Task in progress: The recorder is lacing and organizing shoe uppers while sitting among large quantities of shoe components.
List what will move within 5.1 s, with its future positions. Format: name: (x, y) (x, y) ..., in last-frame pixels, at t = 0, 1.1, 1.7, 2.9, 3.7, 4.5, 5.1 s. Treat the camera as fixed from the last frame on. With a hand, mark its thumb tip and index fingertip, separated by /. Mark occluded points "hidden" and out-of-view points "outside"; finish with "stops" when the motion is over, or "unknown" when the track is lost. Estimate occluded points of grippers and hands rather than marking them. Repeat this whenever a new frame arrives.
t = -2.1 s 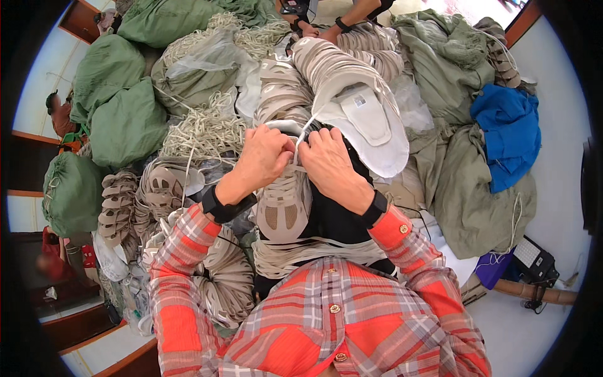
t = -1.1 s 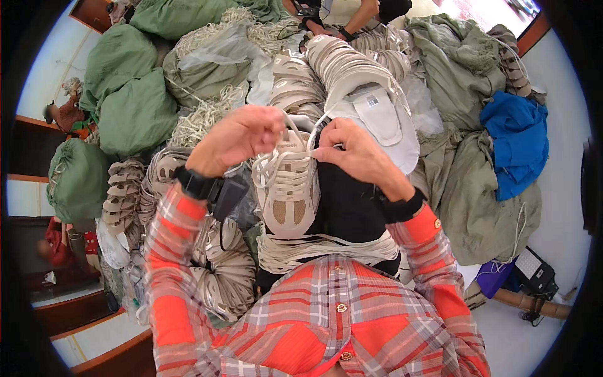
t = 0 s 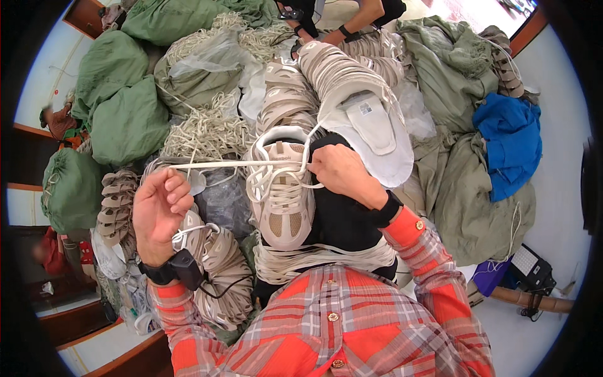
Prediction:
beige laced shoe upper: (284, 190) (282, 190) (277, 192) (280, 194) (347, 158) hidden hidden
white shoelace: (250, 164) (289, 189) (287, 178) (315, 177) (339, 127) hidden hidden
large bundle of beige shoe uppers: (328, 94) (328, 94) (328, 94) (328, 94) (320, 89) (336, 114) (318, 132)
left hand: (163, 170)/(167, 176) (263, 140)/(254, 141) (248, 180)/(266, 170) (290, 157)/(288, 147) (309, 123)/(319, 118) (278, 127)/(266, 110) (283, 175)/(252, 139)
right hand: (311, 166)/(320, 166) (303, 213)/(310, 207) (296, 196)/(303, 191) (353, 173)/(348, 145) (394, 94)/(390, 85) (276, 154)/(291, 137) (358, 222)/(350, 203)

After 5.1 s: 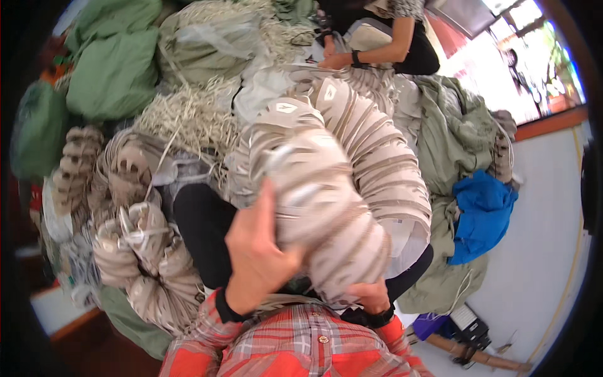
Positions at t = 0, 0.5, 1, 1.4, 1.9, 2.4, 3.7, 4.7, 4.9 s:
large bundle of beige shoe uppers: (334, 184) (317, 186) (338, 186) (302, 192) (124, 128) outside (86, 211) (95, 193) (95, 193)
tied bundle of beige shoe uppers: (146, 264) (146, 264) (146, 264) (146, 264) (146, 264) (146, 264) (146, 264) (145, 275) (135, 296)
left hand: (293, 229)/(272, 180) (357, 247)/(358, 227) (285, 199)/(274, 181) (243, 202)/(276, 194) (211, 266)/(166, 236) outside (103, 223)/(112, 215) (147, 294)/(153, 297) (167, 317)/(161, 306)
right hand: (345, 282)/(337, 257) (394, 245)/(382, 230) (411, 161)/(407, 152) unknown

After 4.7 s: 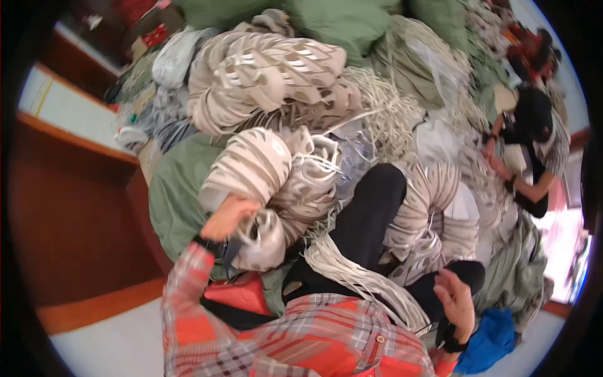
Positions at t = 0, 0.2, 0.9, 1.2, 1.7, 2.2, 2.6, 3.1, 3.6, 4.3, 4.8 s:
tied bundle of beige shoe uppers: (271, 188) (247, 193) (462, 168) (437, 204) (450, 212) (464, 209) (438, 198) (427, 208) (424, 206) (438, 227) (436, 229)
left hand: (256, 205)/(256, 212) (268, 241)/(273, 227) (497, 215)/(498, 221) (452, 268)/(453, 258) (450, 274)/(462, 258) (449, 150)/(448, 154) (466, 168)/(464, 166) (450, 214)/(449, 207) (457, 218)/(460, 212) (477, 208)/(457, 210) (426, 281)/(428, 238)
right hand: (438, 291)/(443, 272) (432, 288)/(434, 270) (443, 294)/(491, 273) (451, 284)/(465, 269) (465, 249)/(480, 223) (488, 243)/(500, 224) (485, 221)/(477, 208) (460, 273)/(467, 246) (455, 242)/(447, 237) (470, 240)/(469, 239) (463, 242)/(466, 220)

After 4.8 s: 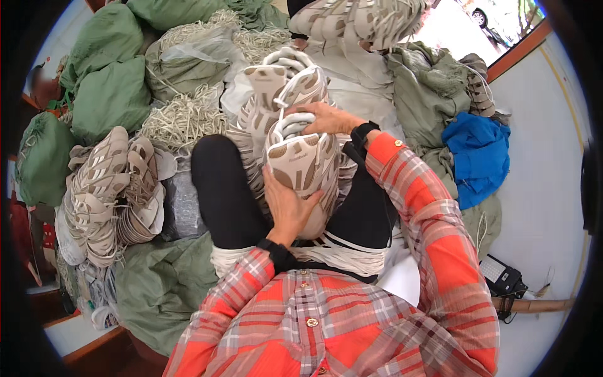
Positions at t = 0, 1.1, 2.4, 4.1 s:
tied bundle of beige shoe uppers: (294, 146) (292, 139) (267, 136) (274, 97)
blue garment: (478, 156) (478, 156) (478, 156) (483, 143)
left hand: (318, 194)/(267, 166) (273, 160)/(274, 147) (266, 170)/(255, 154) (349, 3)/outside
right hand: (303, 132)/(285, 116) (285, 162)/(289, 149) (408, 205)/(418, 191) (477, 127)/(480, 130)

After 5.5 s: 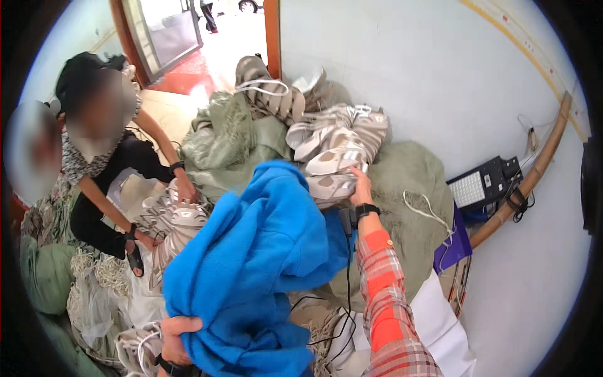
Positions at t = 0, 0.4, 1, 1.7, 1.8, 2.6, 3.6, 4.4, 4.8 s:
blue garment: (254, 269) (237, 365) (230, 337) (226, 352) (227, 354) outside outside outside outside
small bundle of beige shoe uppers: (337, 149) (346, 194) (332, 153) outside outside hidden outside stops
left hand: (196, 322)/(205, 287) (186, 362)/(195, 338) outside/(182, 370) (158, 352)/(165, 334) (160, 349)/(170, 332) outside outside outside outside
right hand: (351, 167)/(351, 166) outside/(511, 0) (352, 166)/(357, 171) (533, 235)/(520, 214) (562, 294)/(564, 275) (481, 365)/(483, 347) outside/(390, 376) (383, 337)/(382, 327) (430, 339)/(429, 327)

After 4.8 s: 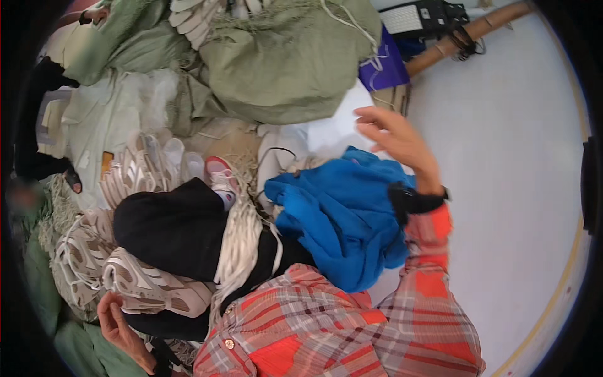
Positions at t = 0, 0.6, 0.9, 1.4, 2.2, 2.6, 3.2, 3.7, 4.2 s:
blue garment: (339, 217) (339, 217) (339, 217) (371, 191) (380, 160) (379, 200) (369, 224) (408, 190) (408, 190)
olive green woven sack: (281, 61) (281, 61) (281, 61) (281, 61) (281, 61) (281, 61) (281, 61) (302, 36) (291, 35)
left hand: (114, 302)/(112, 293) (226, 325)/(227, 315) (327, 307)/(325, 300) (322, 248)/(322, 240) (295, 207)/(287, 195) (223, 244)/(216, 238) (200, 279)/(193, 280) (200, 301)/(189, 275) (197, 285)/(186, 261)
right hand: (365, 131)/(361, 120) outside (273, 356)/(244, 357) (374, 196)/(377, 172) (415, 166)/(412, 158) (405, 202)/(403, 196) (363, 258)/(362, 245) (287, 30)/(286, 18) (261, 117)/(269, 115)

